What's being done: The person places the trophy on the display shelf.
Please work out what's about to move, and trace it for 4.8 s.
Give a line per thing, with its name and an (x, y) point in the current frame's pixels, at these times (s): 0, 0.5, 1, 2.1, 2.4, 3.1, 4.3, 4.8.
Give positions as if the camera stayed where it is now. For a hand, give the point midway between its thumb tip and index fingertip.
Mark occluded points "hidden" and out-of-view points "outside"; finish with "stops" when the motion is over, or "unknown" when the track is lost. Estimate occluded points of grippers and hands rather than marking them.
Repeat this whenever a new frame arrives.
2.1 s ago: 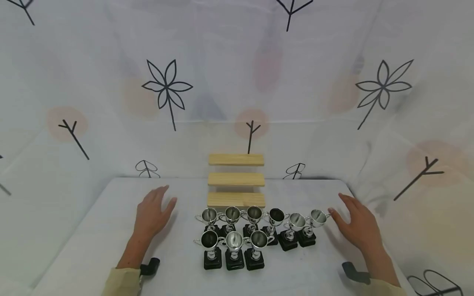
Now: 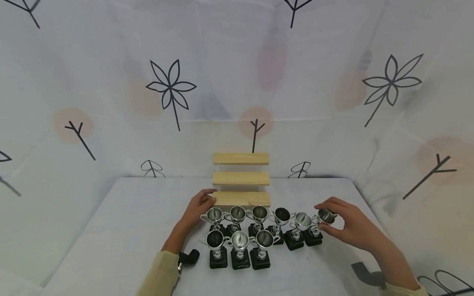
small silver trophy with black base: (319, 227) (323, 219) (322, 199) (289, 156) (278, 151) (254, 144) (224, 142) (222, 142)
right hand: (324, 220) (327, 212) (329, 192) (296, 143) (285, 136) (258, 130) (228, 128) (226, 129)

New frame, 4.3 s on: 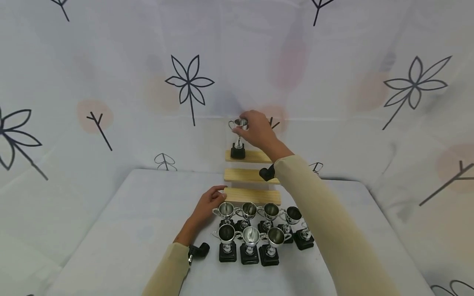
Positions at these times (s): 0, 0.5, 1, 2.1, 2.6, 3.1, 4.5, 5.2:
right hand: (243, 125) (241, 126) (241, 127) (281, 127) (307, 153) (323, 187) (314, 230) (317, 227)

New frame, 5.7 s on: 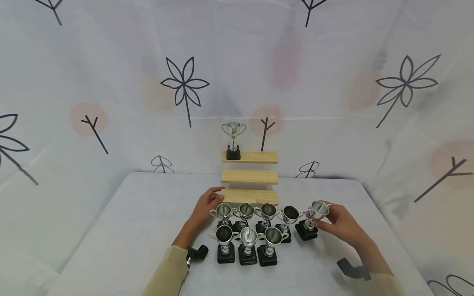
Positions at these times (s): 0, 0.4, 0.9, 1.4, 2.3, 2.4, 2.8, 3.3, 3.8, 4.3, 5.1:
small silver trophy with black base: (312, 220) (313, 204) (306, 181) (289, 161) (264, 143) (262, 143) (257, 143) (253, 142) stops
right hand: (319, 219) (318, 203) (312, 179) (293, 160) (270, 141) (268, 141) (263, 141) (260, 140) (258, 139) (261, 141) (286, 155)

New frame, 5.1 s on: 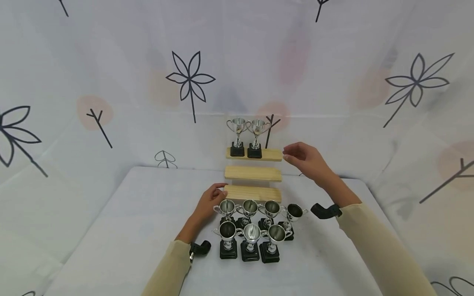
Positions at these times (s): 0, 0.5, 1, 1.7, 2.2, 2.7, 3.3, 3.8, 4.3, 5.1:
small silver trophy with black base: (290, 222) (290, 222) (290, 222) (290, 222) (289, 222) (290, 221) (296, 204) (299, 177) (295, 159) (282, 143)
right hand: (291, 154) (302, 172) (308, 193) (299, 217) (295, 222) (296, 221) (302, 203) (305, 177) (300, 160) (289, 142)

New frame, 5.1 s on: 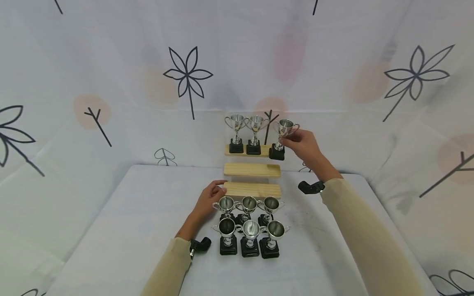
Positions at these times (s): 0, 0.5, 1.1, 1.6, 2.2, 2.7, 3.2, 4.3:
right hand: (288, 138) (283, 137) (280, 136) (286, 135) (302, 150) (301, 173) (289, 198) (275, 212)

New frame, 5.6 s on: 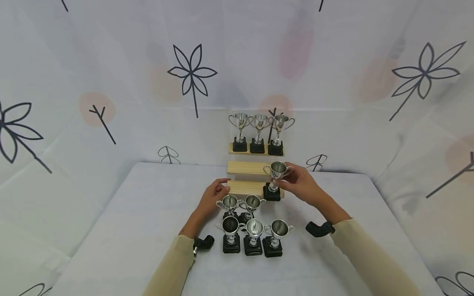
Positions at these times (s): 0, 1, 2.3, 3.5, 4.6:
small silver trophy with black base: (275, 182) (255, 157) (241, 155) stops
right hand: (280, 178) (261, 157) (248, 155) (245, 153) (255, 154)

